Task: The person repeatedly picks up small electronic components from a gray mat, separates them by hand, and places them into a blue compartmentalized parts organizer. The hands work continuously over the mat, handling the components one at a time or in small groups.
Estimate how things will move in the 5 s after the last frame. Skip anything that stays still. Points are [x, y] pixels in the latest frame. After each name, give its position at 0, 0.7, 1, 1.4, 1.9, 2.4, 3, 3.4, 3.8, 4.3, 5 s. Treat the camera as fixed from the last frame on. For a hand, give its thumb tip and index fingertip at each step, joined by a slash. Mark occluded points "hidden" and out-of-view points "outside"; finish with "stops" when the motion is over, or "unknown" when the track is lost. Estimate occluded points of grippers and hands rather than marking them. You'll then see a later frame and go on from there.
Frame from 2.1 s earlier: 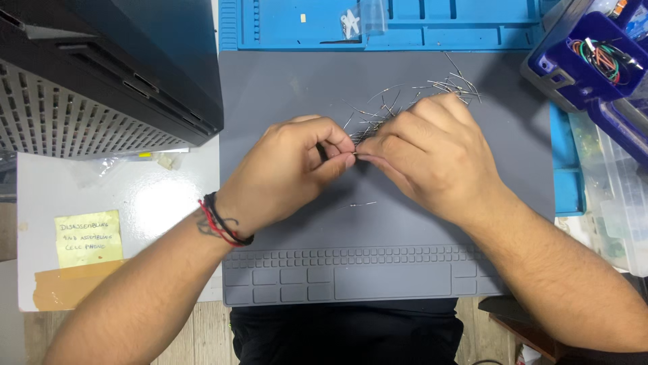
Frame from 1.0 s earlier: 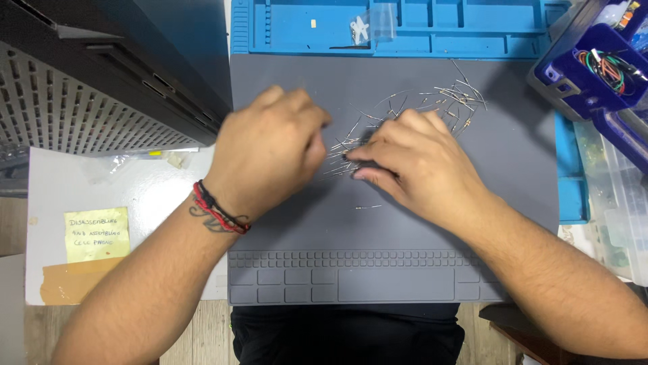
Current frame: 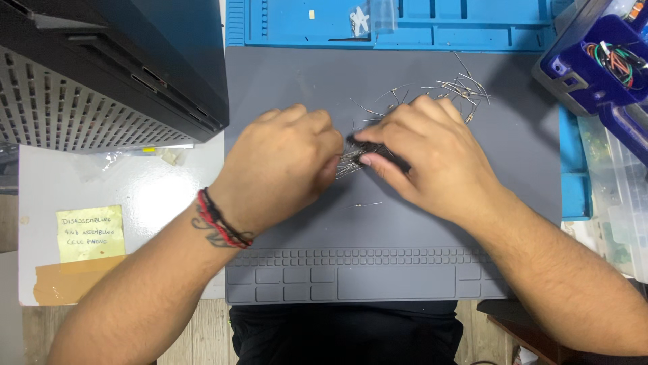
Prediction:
single resistor: [367, 204] [367, 204] [367, 204] [367, 204] [367, 204] [357, 193] [347, 181] hidden hidden hidden hidden
left hand: [332, 153]/[320, 158] [352, 146]/[342, 148] [345, 147]/[320, 159] [342, 158]/[328, 164] [352, 156]/[313, 160] [339, 165]/[314, 157] [333, 157]/[314, 166] [339, 175]/[320, 171] [335, 158]/[322, 169] [325, 142]/[333, 146] [357, 133]/[343, 136]
right hand: [363, 159]/[359, 137] [369, 141]/[374, 143] [366, 148]/[376, 146] [365, 154]/[378, 153] [361, 189]/[365, 181] [355, 183]/[359, 159] [355, 177]/[370, 178] [355, 174]/[351, 150] [354, 172]/[352, 149] [356, 170]/[356, 149] [368, 144]/[373, 141]

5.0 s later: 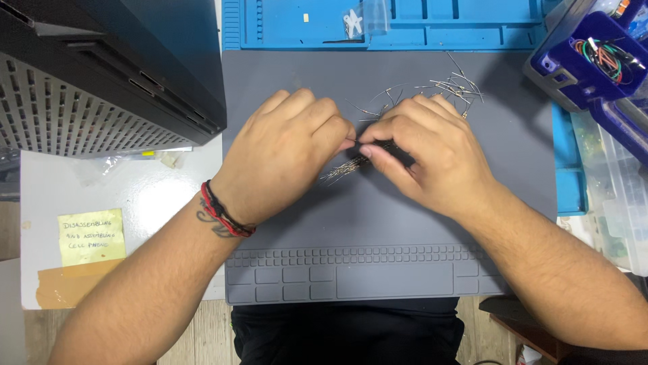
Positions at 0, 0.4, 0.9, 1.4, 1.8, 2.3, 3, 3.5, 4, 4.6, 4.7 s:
first bundle of resistors: [347, 167] [347, 167] [356, 165] [351, 169] [361, 165] [351, 167] [331, 177] [352, 146] [495, 61] outside outside
left hand: [351, 134]/[338, 137] [360, 152]/[347, 150] [348, 183]/[319, 174] [343, 175]/[323, 180] [356, 168]/[332, 185] [345, 166]/[336, 176] [314, 114]/[307, 117] [312, 103]/[311, 108] [327, 118]/[324, 117] [330, 122]/[325, 123] [330, 121]/[324, 123]
right hand: [362, 145]/[367, 142] [371, 144]/[373, 148] [366, 171]/[361, 147] [357, 164]/[351, 150] [371, 160]/[364, 153] [348, 168]/[349, 159] [353, 158]/[362, 177] [358, 151]/[360, 152] [485, 69]/[488, 79] outside outside

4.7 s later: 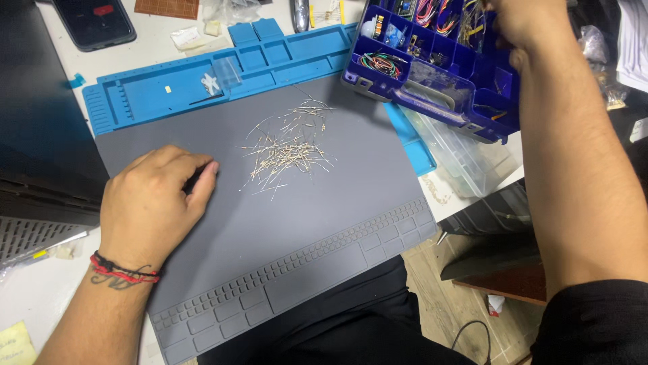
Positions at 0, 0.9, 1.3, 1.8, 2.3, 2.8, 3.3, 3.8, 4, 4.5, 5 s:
small pinch of resistors: hidden hidden hidden hidden hidden [261, 175] [262, 183] [265, 186] [264, 186] [268, 189] [367, 106]
left hand: [210, 164]/[207, 167] [214, 173]/[204, 180] [212, 173]/[204, 182] [213, 174]/[205, 181] [234, 175]/[222, 152] [256, 186]/[249, 178] [236, 187]/[254, 184] [236, 187]/[251, 188] [232, 186]/[251, 189] [265, 196]/[261, 193] [263, 196]/[259, 195]
right hand: [487, 5]/outside [471, 11]/[478, 29] [470, 32]/[491, 37] [481, 50]/[488, 40] [455, 64]/[449, 60] [273, 175]/[265, 174] [269, 181]/[267, 177] [273, 180]/[272, 178] [272, 179]/[275, 177] [271, 187]/[266, 180] [480, 21]/[483, 16]

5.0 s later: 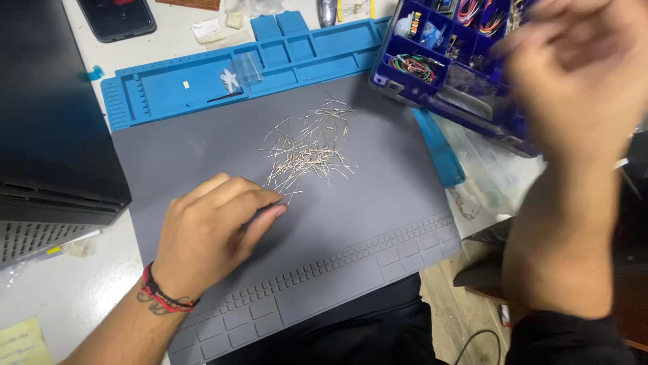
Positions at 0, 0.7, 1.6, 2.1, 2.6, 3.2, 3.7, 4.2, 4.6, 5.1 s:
small pinch of resistors: [397, 112] [514, 21] hidden hidden hidden hidden hidden hidden hidden hidden
left hand: [281, 205]/[277, 204] [283, 211]/[278, 207] [283, 211]/[274, 211] [284, 213]/[275, 213] [284, 214]/[274, 214] [282, 213]/[272, 216] [284, 218]/[269, 220] [284, 218]/[263, 225] [280, 212]/[265, 217] [260, 186]/[244, 178]
right hand: [537, 23]/[543, 18] [512, 25]/[525, 10] [522, 41]/[530, 28] [546, 23]/[545, 12] [516, 26]/[521, 17] [519, 24]/[515, 18] [517, 22]/[515, 14] [545, 14]/outside [559, 13]/[534, 19] [433, 43]/[439, 28]

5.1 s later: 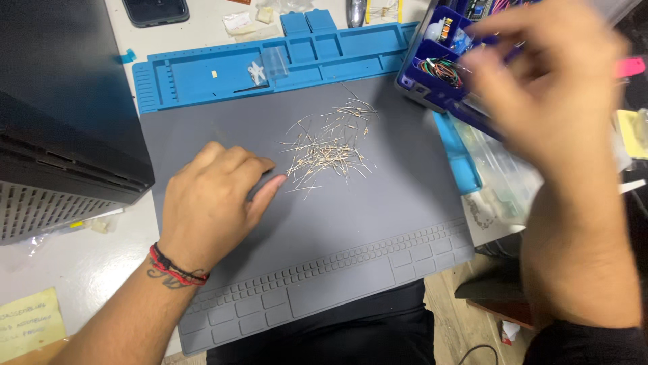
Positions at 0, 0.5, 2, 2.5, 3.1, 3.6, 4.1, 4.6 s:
second bundle of resistors: [324, 157] [312, 163] [290, 161] [285, 163] stops
left hand: [282, 178]/[267, 170] [298, 193]/[279, 160] [257, 162]/[252, 166] [287, 175]/[278, 166] [280, 165]/[280, 164] [282, 169]/[284, 168] [286, 169]/[287, 158] [288, 174]/[286, 164]
right hand: [467, 48]/[474, 34] [322, 178]/[311, 155] [307, 183]/[299, 143] [293, 164]/[289, 158] [295, 164]/[290, 157] [298, 157]/[298, 157] [295, 160]/[293, 158] [297, 171]/[290, 160]

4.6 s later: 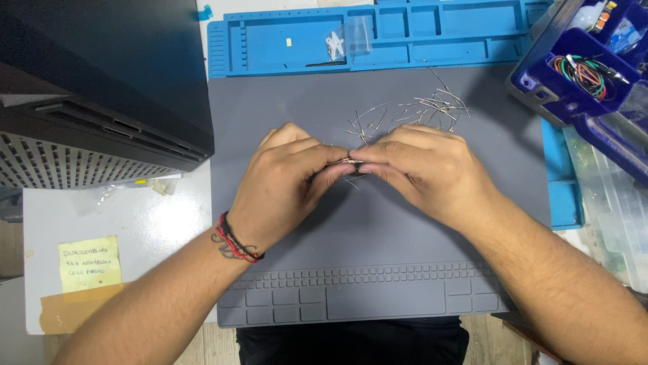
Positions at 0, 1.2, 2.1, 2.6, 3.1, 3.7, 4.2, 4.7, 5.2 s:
second bundle of resistors: [350, 161] [348, 162] [369, 153] [358, 162] [356, 164] [359, 167] [352, 164] [360, 172] [356, 165]
left hand: [350, 170]/[350, 158] [347, 168]/[325, 182] [348, 166]/[344, 145] [360, 175]/[351, 166] [353, 181]/[360, 160] [354, 183]/[363, 171] [356, 182]/[357, 152] [337, 175]/[358, 172] [350, 175]/[358, 164]
right hand: [361, 169]/[355, 155] [365, 167]/[354, 154] [390, 139]/[389, 137] [366, 159]/[366, 156] [357, 161]/[360, 145] [360, 164]/[363, 156] [361, 159]/[368, 157] [370, 171]/[367, 173] [367, 161]/[364, 158]

